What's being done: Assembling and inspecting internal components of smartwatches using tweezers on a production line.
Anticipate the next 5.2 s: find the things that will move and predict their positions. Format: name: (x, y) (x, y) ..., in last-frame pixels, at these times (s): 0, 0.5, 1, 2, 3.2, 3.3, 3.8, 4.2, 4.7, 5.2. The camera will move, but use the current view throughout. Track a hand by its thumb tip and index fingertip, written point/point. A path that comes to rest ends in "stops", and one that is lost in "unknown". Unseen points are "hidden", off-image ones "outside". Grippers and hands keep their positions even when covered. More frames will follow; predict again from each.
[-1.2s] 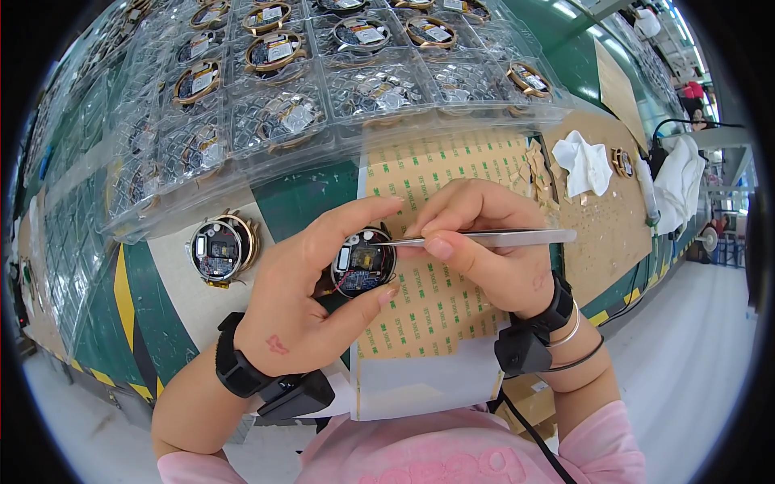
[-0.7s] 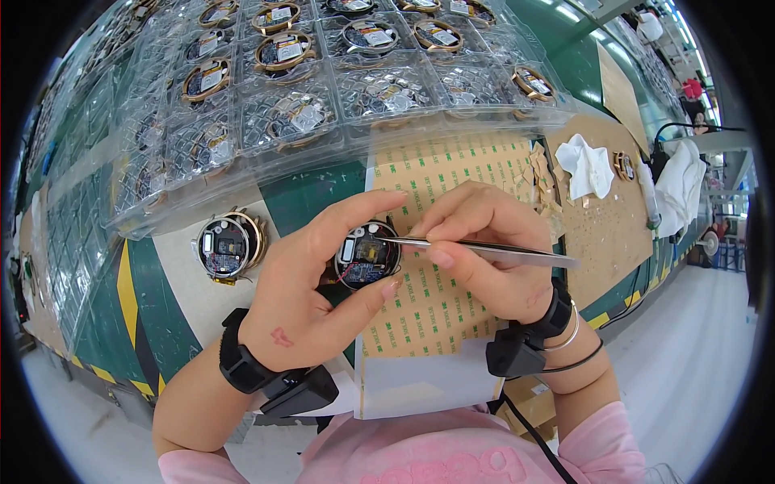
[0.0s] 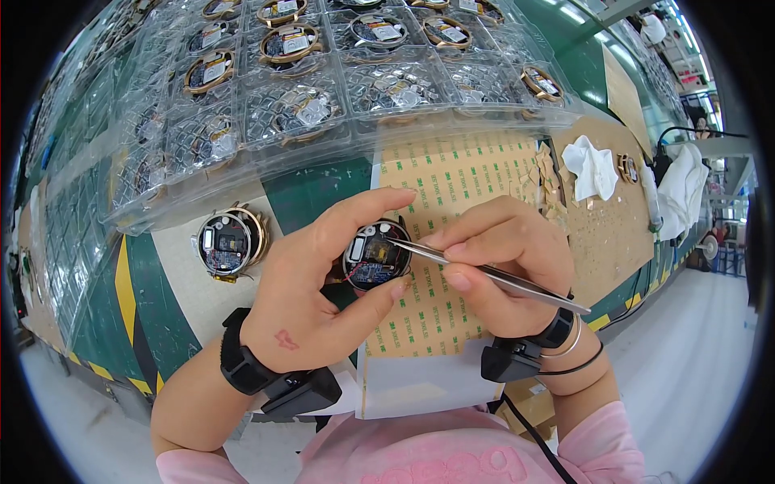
open black smartwatch case: (377, 255) (374, 255) (374, 262) (376, 262) (374, 266) (376, 269) (377, 275) (372, 270) (379, 255) (378, 257)
metal tweezers: (488, 273) (487, 273) (490, 249) (488, 266) (484, 273) (490, 266) (495, 254) (494, 270) (493, 262) (493, 264)
left hand: (391, 289)/(395, 194) (389, 287)/(393, 192) (388, 295)/(402, 199) (390, 302)/(402, 201) (388, 300)/(406, 206) (387, 305)/(407, 208) (388, 319)/(414, 219) (383, 304)/(402, 209) (392, 304)/(399, 203) (391, 295)/(399, 208)
right hand: (448, 270)/(461, 259) (441, 269)/(456, 257) (446, 255)/(442, 244) (443, 275)/(444, 254) (437, 280)/(444, 262) (440, 280)/(444, 262) (455, 273)/(457, 262) (445, 287)/(452, 263) (443, 273)/(450, 251) (444, 266)/(449, 249)

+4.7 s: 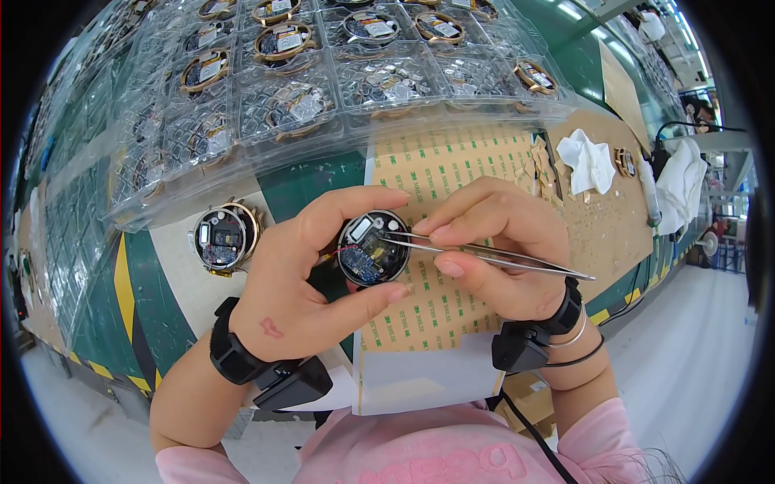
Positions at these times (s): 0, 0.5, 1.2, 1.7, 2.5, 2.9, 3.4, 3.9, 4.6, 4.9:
open black smartwatch case: (373, 248) (372, 250) (371, 249) (373, 258) (373, 268) (376, 276) (377, 275) (378, 280) stops
metal tweezers: (487, 254) (487, 255) (487, 261) (488, 236) (487, 267) (490, 256) (492, 266) (488, 255) (495, 262) (493, 275)
left hand: (386, 297)/(392, 197) (385, 288)/(393, 201) (385, 292)/(393, 203) (385, 293)/(405, 215) (383, 300)/(411, 224) (384, 309)/(416, 236) (384, 310)/(414, 233) (386, 314)/(413, 241) (384, 321)/(418, 250) (385, 324)/(402, 246)
right hand: (437, 265)/(444, 243) (438, 258)/(443, 241) (441, 263)/(445, 248) (451, 249)/(447, 239) (438, 280)/(440, 258) (441, 284)/(443, 264) (442, 278)/(446, 262) (434, 284)/(437, 268) (452, 295)/(450, 271) (443, 295)/(446, 273)

